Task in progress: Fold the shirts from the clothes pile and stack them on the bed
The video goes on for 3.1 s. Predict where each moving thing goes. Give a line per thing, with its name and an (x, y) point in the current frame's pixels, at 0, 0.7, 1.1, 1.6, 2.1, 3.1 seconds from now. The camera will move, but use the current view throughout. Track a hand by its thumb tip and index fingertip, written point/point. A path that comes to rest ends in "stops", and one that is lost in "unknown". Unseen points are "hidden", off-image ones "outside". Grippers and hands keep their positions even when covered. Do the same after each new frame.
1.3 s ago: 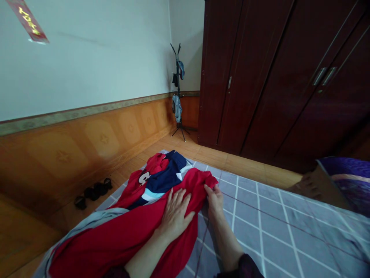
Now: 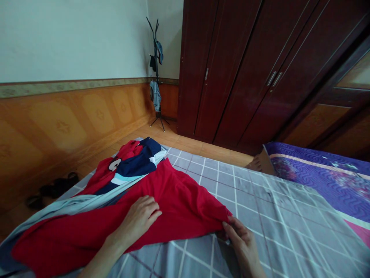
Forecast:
plain red shirt: (142, 216) (162, 236) (163, 226) (173, 227) (187, 239) (196, 240)
left hand: (161, 211)/(161, 211) (157, 203)/(161, 199) (135, 181)/(134, 181) (107, 191)/(101, 186) (140, 222)/(143, 218) (170, 265)/(182, 240)
right hand: (222, 223)/(222, 222) (229, 223)/(229, 223) (233, 224)/(233, 222) unknown

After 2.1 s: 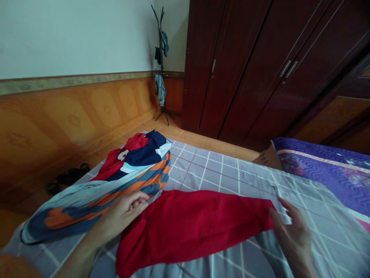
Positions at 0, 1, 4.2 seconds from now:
plain red shirt: (191, 224) (200, 224) (325, 99)
left hand: (148, 205)/(151, 203) (175, 243)/(186, 223) outside/(117, 14)
right hand: (269, 207)/(275, 198) (246, 217)/(238, 214) unknown

